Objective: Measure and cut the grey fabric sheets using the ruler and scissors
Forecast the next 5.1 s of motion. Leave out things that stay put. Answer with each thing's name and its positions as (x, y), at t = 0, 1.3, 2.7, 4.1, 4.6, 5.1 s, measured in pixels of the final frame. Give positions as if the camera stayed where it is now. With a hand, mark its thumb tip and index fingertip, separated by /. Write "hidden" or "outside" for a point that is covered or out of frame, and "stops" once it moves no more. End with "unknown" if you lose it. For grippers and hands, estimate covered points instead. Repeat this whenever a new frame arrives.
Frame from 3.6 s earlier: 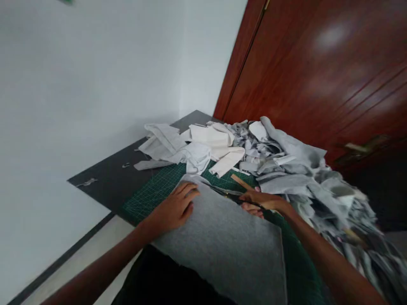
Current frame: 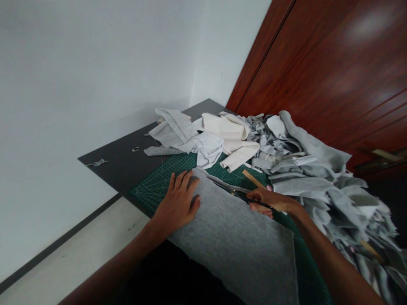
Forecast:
black-handled scissors: (238, 193) (234, 190) (228, 187) (221, 183) stops
right hand: (245, 206)/(257, 208) (238, 204)/(250, 203) (230, 205)/(243, 201) (224, 200)/(237, 196) stops

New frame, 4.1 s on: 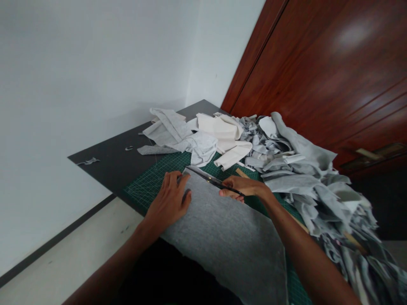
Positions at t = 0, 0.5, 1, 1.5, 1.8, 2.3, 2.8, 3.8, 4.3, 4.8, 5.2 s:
black-handled scissors: (215, 181) (214, 181) (216, 181) (260, 186) (286, 181) (298, 181) (379, 201) (355, 217) stops
grey fabric sheet: (226, 234) (226, 234) (227, 234) (226, 234) (223, 234) (205, 216) stops
thin grey fabric strip: hidden hidden hidden (224, 182) (229, 183) (239, 181) (239, 181) (236, 177) (236, 176) (271, 197) (266, 192)
crumpled white fabric piece: (202, 147) (202, 147) (202, 147) (202, 147) (202, 147) (202, 147) (202, 147) (202, 147) (207, 141) stops
left hand: (188, 191)/(190, 178) (189, 192)/(190, 178) (189, 191)/(190, 178) (189, 191)/(191, 179) (192, 191)/(196, 176) (192, 174)/(193, 162) (192, 170)/(192, 159) (192, 168)/(192, 156) (205, 152)/(203, 151) (203, 142)/(203, 141) (212, 176)/(213, 180)
right hand: (218, 198)/(230, 194) (218, 198)/(229, 194) (218, 199)/(230, 194) (253, 201)/(263, 203) (274, 194)/(280, 199) (289, 196)/(288, 194) (331, 206)/(345, 203) (266, 196)/(261, 187) (279, 194)/(277, 194) (329, 200)/(327, 202) (280, 196)/(278, 198)

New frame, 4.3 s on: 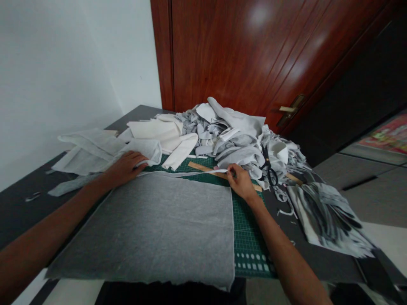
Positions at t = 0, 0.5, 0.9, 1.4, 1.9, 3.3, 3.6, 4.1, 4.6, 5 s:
grey fabric sheet: (162, 225) (162, 225) (162, 225) (162, 225) (171, 230) (169, 211) (169, 210) (169, 209) stops
thin grey fabric strip: (188, 174) (222, 180) (206, 180) (230, 136) hidden hidden hidden hidden hidden hidden
left hand: (148, 163)/(149, 163) (133, 156)/(138, 154) (157, 186)/(163, 188) (156, 185)/(162, 188) (152, 174)/(152, 175) (165, 177)/(174, 170) (162, 173)/(170, 167) (158, 166)/(163, 167) (160, 166)/(163, 165) (157, 163)/(159, 163)
right hand: (229, 173)/(228, 174) (260, 161)/(261, 163) (216, 178)/(219, 180) (228, 136)/(230, 127) (210, 182)/(208, 182) (224, 176)/(225, 176) (224, 179)/(225, 179) (229, 170)/(226, 173) (236, 165)/(235, 165) (235, 168)/(233, 162)

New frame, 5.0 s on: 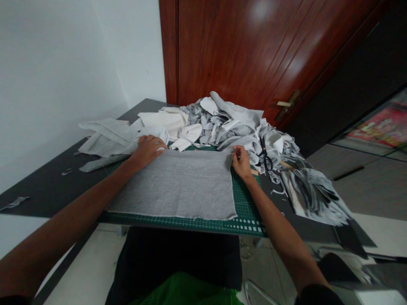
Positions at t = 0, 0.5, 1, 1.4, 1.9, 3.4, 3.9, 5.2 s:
grey fabric sheet: (180, 183) (180, 184) (180, 185) (180, 185) (180, 185) (180, 185) (180, 185) (165, 192)
wooden ruler: (254, 172) (254, 172) (227, 159) (236, 150) (227, 167) (225, 190) (223, 191) (207, 200)
left hand: (165, 149)/(167, 149) (172, 157)/(179, 160) (175, 163)/(183, 161) (174, 163)/(183, 162) (172, 163)/(183, 163) (173, 162)/(181, 164) (175, 163)/(183, 160) (172, 171)/(180, 171)
right hand: (234, 153)/(232, 149) (229, 165)/(228, 162) (237, 167)/(236, 164) (239, 160)/(240, 156) (221, 155)/(222, 164) (226, 181)/(228, 184) (227, 181)/(224, 185) (221, 165)/(218, 164)

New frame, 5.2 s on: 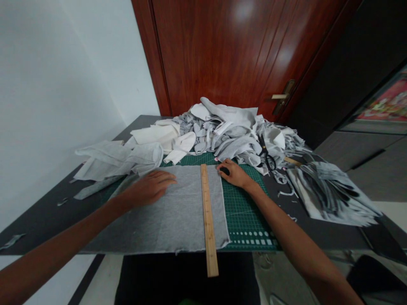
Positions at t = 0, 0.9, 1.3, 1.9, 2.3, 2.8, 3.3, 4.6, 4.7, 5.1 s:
wooden ruler: (208, 213) (209, 214) (210, 214) (211, 214) (215, 210) (219, 213) (219, 212) (221, 207) stops
left hand: (167, 187)/(177, 185) (204, 196)/(210, 182) (202, 198)/(209, 183) (204, 200)/(209, 181) (208, 197)/(213, 178) (209, 195)/(214, 178) (210, 195)/(215, 178) (211, 191)/(218, 178) (212, 192)/(218, 179) (217, 188)/(217, 182)
right hand: (219, 172)/(216, 171) (215, 181)/(214, 181) (222, 169)/(221, 171) (216, 175)/(212, 172) (217, 176)/(212, 172) (218, 173)/(212, 165) (218, 173)/(213, 162) (220, 174)/(214, 162) (220, 174)/(214, 162) (221, 169)/(216, 161)

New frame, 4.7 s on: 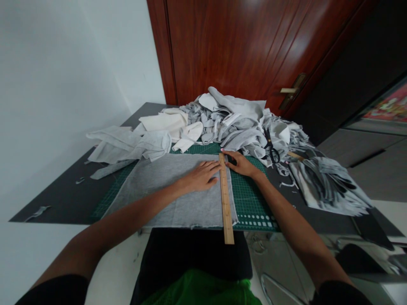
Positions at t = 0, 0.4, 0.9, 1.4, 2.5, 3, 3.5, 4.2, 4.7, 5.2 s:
pink tailor's chalk: (222, 150) (222, 150) (231, 150) (228, 152) (223, 147) (227, 149) (227, 150) (226, 149) (228, 149) (228, 153)
left hand: (218, 179)/(224, 167) (223, 175)/(223, 170) (228, 166)/(222, 164) (224, 157)/(225, 158) stops
right hand: (226, 163)/(220, 152) (227, 159)/(222, 151) (235, 152)/(231, 152) (230, 158)/(225, 154) (223, 149)/(221, 147) (225, 148)/(227, 150) (227, 152)/(224, 147) (225, 152)/(224, 147) (225, 152)/(228, 148) (228, 153)/(229, 153)

